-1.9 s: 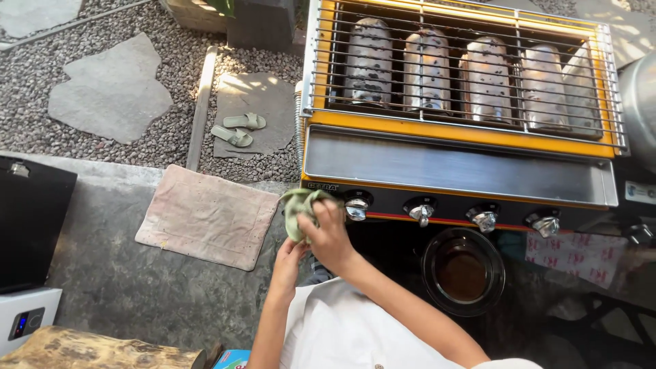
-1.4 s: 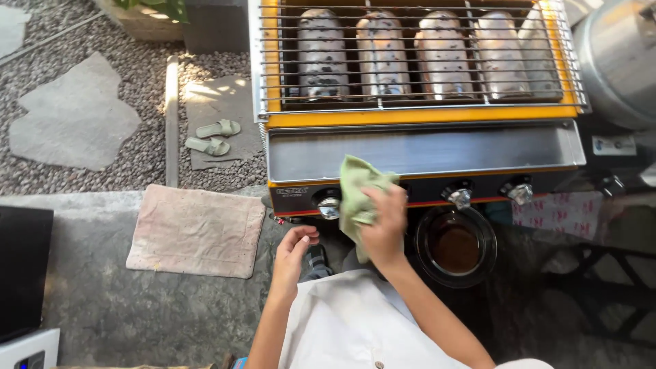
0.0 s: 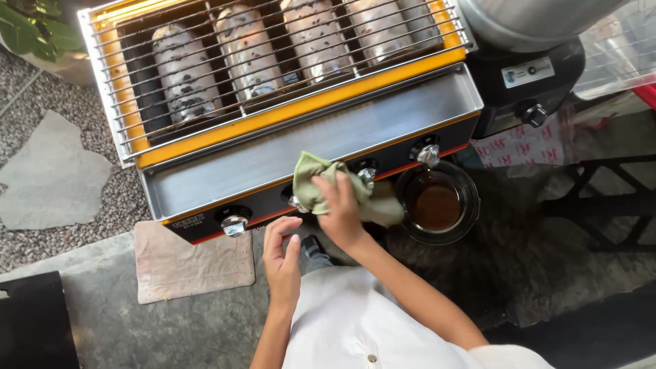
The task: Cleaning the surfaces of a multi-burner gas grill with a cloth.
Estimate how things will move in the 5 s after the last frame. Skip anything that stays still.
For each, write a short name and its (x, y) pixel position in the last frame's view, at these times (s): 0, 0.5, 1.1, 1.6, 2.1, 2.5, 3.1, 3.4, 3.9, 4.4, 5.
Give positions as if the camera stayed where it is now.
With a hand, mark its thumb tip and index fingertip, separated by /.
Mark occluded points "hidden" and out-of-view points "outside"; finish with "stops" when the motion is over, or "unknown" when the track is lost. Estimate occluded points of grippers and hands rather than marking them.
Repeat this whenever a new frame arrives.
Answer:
light green cloth: (326, 184) (386, 214) (376, 212) (405, 211) (452, 165) (415, 188) (359, 201) (311, 215) (244, 246) (198, 260) (253, 224)
left hand: (296, 238)/(300, 224) (304, 239)/(308, 229) (356, 228)/(358, 211) (386, 218)/(384, 208) (389, 218)/(390, 192) (366, 224)/(368, 207) (320, 270)/(317, 256) (290, 297)/(288, 284) (220, 366)/(217, 354) outside outside
right hand: (325, 204)/(319, 181) (396, 211)/(392, 198) (388, 201)/(383, 191) (430, 214)/(430, 195) (465, 167)/(494, 139) (420, 200)/(428, 176) (366, 195)/(373, 181) (317, 212)/(316, 193) (244, 235)/(247, 214) (191, 251)/(189, 232) (255, 200)/(252, 195)

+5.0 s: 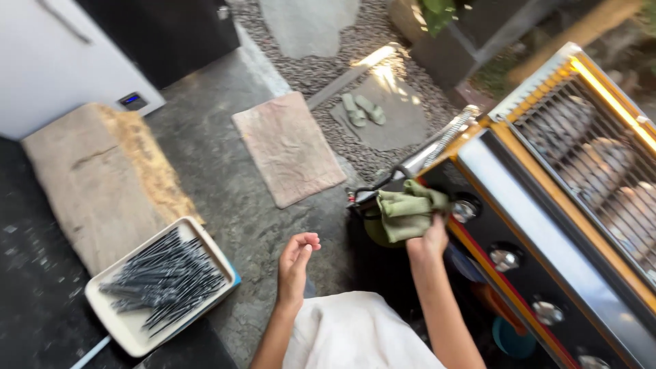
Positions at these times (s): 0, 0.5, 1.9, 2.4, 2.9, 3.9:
light green cloth: (410, 212) (392, 190) (443, 146) (395, 185) (427, 168) (458, 120)
left hand: (310, 246)/(315, 239) (313, 240)/(320, 234) (448, 149)/(455, 136) (399, 181)/(407, 176) (431, 169)/(434, 168) (465, 156)/(492, 132)
right hand: (440, 211)/(436, 204) (427, 186)/(409, 177) (557, 245)/(545, 225) (565, 242)/(553, 223) (531, 210)/(530, 196) (543, 253)/(542, 237)

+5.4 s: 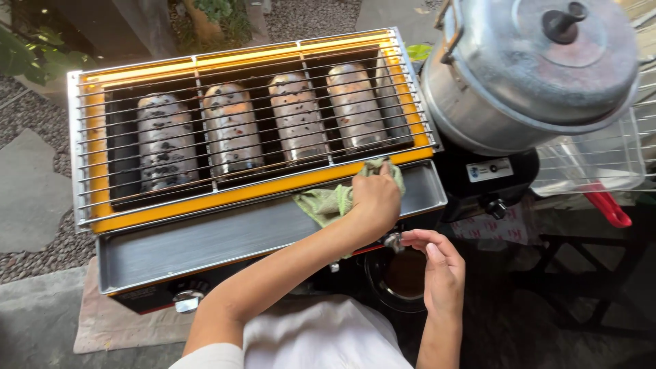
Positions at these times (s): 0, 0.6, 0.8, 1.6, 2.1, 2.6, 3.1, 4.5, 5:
light green cloth: (346, 196) (356, 189) (319, 199) (366, 188) (327, 194) (339, 195) (217, 230) (197, 231) (143, 248)
left hand: (385, 198)/(381, 162) (394, 183)/(389, 174) (359, 193)/(346, 178) (402, 205)/(403, 185) (362, 199)/(360, 194) (374, 194)/(370, 195) (259, 224)/(238, 210) (232, 231)/(214, 228) (174, 243)/(135, 230)
right hand: (429, 246)/(413, 233) (446, 246)/(431, 233) (432, 237)/(413, 226) (412, 228)/(402, 222) (410, 224)/(399, 218) (411, 223)/(401, 222) (383, 219)/(375, 213) (306, 213)/(304, 204) (307, 212)/(305, 205)

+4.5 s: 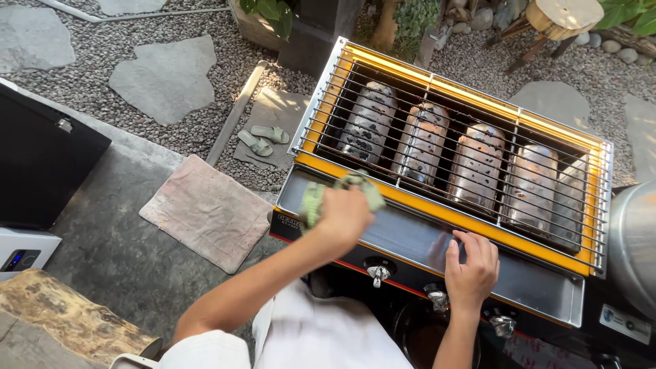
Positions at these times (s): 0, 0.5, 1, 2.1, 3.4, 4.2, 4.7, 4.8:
light green cloth: (338, 196) (298, 184) (296, 183) (289, 190) (291, 197) (324, 201) (281, 191) (284, 192)
left hand: (366, 214)/(352, 202) (323, 195)/(301, 165) (322, 193)/(301, 169) (314, 198)/(298, 174) (318, 202)/(307, 208) (336, 209)/(346, 196) (304, 195)/(297, 200) (306, 196)/(301, 201)
right hand: (453, 243)/(455, 235) (452, 243)/(453, 235) (451, 243)/(452, 235) (454, 245)/(456, 237) (504, 268)/(493, 260) (492, 257)/(482, 252) (481, 253)/(473, 247) (477, 250)/(469, 246)

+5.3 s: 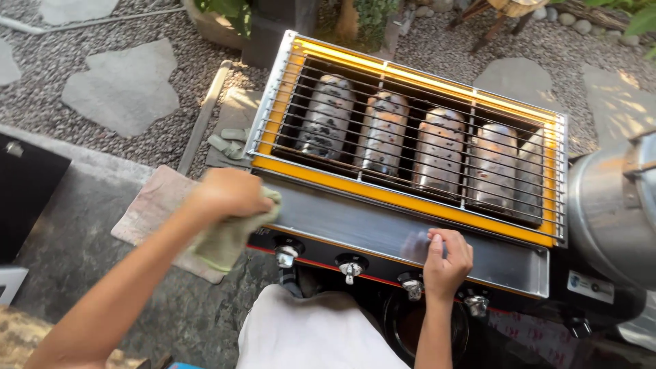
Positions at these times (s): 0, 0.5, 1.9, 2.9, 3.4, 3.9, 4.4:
light green cloth: (232, 232) (211, 226) (476, 264) (478, 255) (477, 261) (414, 249) (449, 246)
left hand: (268, 205)/(248, 201) (227, 213)/(206, 211) (515, 266)/(511, 261) (514, 261)/(537, 254) (510, 275)/(510, 272) (445, 264)/(447, 256) (492, 251)/(482, 242)
right hand: (439, 236)/(433, 233) (446, 244)/(441, 241) (498, 289)/(553, 291) (507, 289)/(553, 288) (505, 293)/(554, 294) stops

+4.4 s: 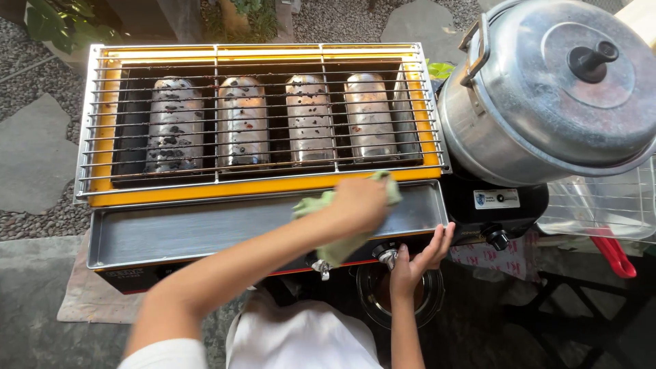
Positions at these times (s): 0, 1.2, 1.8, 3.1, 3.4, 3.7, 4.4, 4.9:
light green cloth: (343, 217) (296, 219) (236, 231) (232, 232) (331, 221) (294, 225) (390, 225) (315, 235)
left hand: (381, 208)/(373, 202) (325, 232)/(329, 225) (265, 238)/(270, 235) (272, 243)/(269, 246) (371, 234)/(368, 235) (326, 237)/(325, 236) (430, 239)/(416, 230) (333, 236)/(342, 242)
right hand: (403, 246)/(443, 225) (418, 251)/(448, 230) (422, 255)/(449, 235) (376, 249)/(391, 231) (405, 264)/(441, 248) (406, 256)/(445, 245) (412, 265)/(448, 256) (408, 262)/(451, 258)

